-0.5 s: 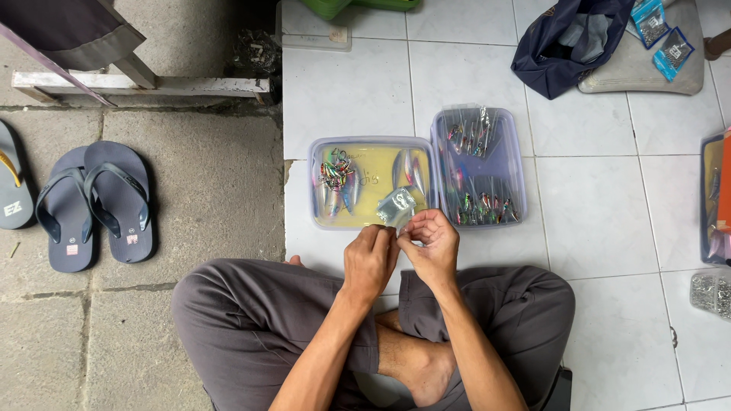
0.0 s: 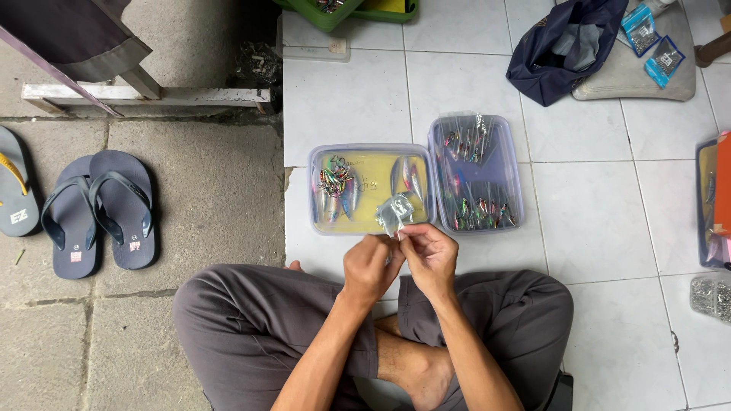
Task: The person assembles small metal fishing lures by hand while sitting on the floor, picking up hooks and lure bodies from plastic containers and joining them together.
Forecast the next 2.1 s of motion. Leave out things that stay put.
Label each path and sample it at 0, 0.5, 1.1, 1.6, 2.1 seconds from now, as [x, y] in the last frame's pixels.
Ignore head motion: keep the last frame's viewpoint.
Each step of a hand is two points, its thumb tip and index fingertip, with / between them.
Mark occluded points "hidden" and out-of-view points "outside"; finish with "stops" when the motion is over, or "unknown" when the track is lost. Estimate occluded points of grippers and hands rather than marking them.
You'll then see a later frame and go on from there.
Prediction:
small metal fishing lure: [399, 236] [366, 246] [367, 248] [365, 249] [383, 250]
left hand: [394, 240]/[395, 249] [335, 219]/[356, 217] [346, 214]/[361, 213] [346, 214]/[359, 214] [383, 234]/[375, 203]
right hand: [400, 237]/[400, 230] [374, 247]/[378, 243] [373, 244]/[380, 238] [371, 248]/[373, 249] [388, 238]/[405, 233]

